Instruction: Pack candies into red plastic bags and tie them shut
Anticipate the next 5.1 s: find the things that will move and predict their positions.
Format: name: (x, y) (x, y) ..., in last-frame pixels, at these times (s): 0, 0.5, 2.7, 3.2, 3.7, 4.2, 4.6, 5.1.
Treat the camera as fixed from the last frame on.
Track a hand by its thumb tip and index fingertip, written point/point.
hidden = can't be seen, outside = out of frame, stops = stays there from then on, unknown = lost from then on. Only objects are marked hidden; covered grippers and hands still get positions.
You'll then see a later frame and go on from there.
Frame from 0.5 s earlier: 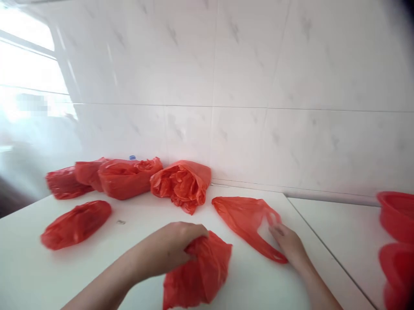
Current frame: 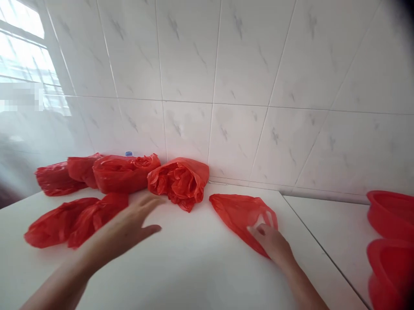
red plastic bag with handles: (243, 217) (243, 220) (237, 251) (248, 239) (252, 238) (236, 245) (235, 240) (239, 231)
left hand: (159, 224)/(166, 203) (230, 236)/(228, 233) unknown
right hand: (250, 228)/(261, 240) (225, 240)/(217, 237) (235, 262)/(234, 258) (256, 238)/(247, 230) (256, 226)/(258, 234) (251, 269)/(235, 250) (245, 240)/(240, 227) (241, 236)/(239, 227)

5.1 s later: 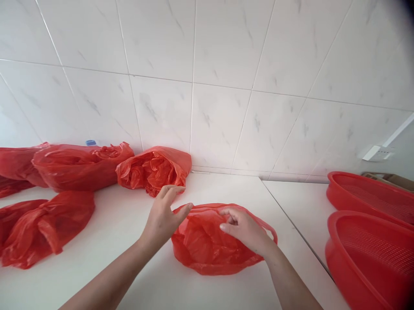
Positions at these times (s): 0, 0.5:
red plastic bag with handles: (213, 241) (214, 254)
left hand: (189, 204)/(187, 192) (191, 213)/(185, 222)
right hand: (223, 225)/(221, 216) (221, 251)/(215, 235)

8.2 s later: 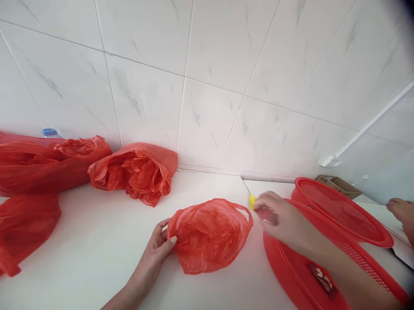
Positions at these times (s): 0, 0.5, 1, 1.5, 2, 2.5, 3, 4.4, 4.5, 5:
red plastic bag with handles: (208, 235) (209, 236) (210, 236) (211, 237) (210, 238) (209, 239) (215, 234) (205, 218) (203, 217) (204, 223)
handful of red and yellow candies: (262, 209) (202, 228) (202, 228) (202, 228) (202, 228) (202, 228) (204, 220) hidden hidden hidden
dark red wrapped candies: (322, 277) (322, 277) (311, 247) (303, 225) (211, 253) (211, 253) hidden hidden hidden hidden
left hand: (176, 232)/(177, 221) (176, 231)/(177, 220) (179, 233)/(177, 220) (179, 236)/(177, 220) (177, 238)/(178, 223) (169, 243)/(166, 220) (163, 222)/(172, 222) (206, 222)/(201, 203) (202, 213)/(200, 208) (193, 212)/(197, 206)

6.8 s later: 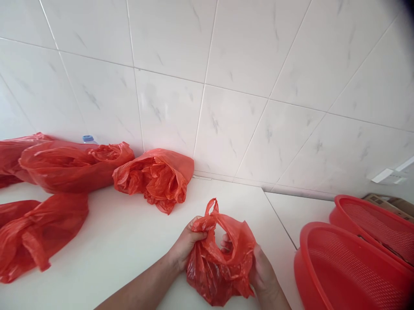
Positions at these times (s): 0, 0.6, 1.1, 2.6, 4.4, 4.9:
red plastic bag with handles: (220, 265) (221, 265) (218, 266) (215, 279) (173, 280) (37, 282)
left hand: (210, 236)/(206, 226) (209, 238)/(206, 226) (206, 224)/(212, 224) (218, 236)/(224, 239) (164, 275)/(179, 272) (23, 280)/(71, 239)
right hand: (257, 244)/(230, 241) (240, 235)/(242, 244) (242, 233)/(243, 235) (221, 242)/(220, 235) (234, 232)/(232, 230) unknown

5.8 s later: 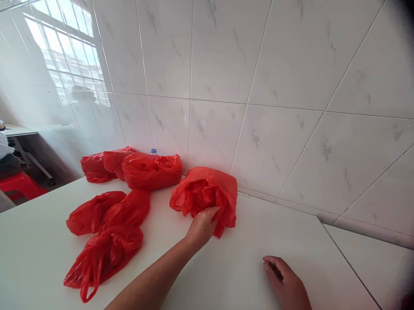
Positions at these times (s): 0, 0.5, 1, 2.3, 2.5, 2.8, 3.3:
bundle of red plastic bags: (206, 197) (224, 211) (220, 214) (207, 203) (212, 197) (203, 194) (201, 198)
empty red plastic bag: hidden hidden hidden (297, 246) (299, 247) (305, 241) (286, 245)
left hand: (213, 222)/(224, 215) (201, 211)/(208, 205) (214, 215)/(224, 206) (190, 188)/(194, 181) (209, 215)/(215, 212) (212, 223)/(221, 218) (281, 266)/(284, 240)
right hand: (267, 265)/(265, 264) (218, 250)/(221, 229) unknown

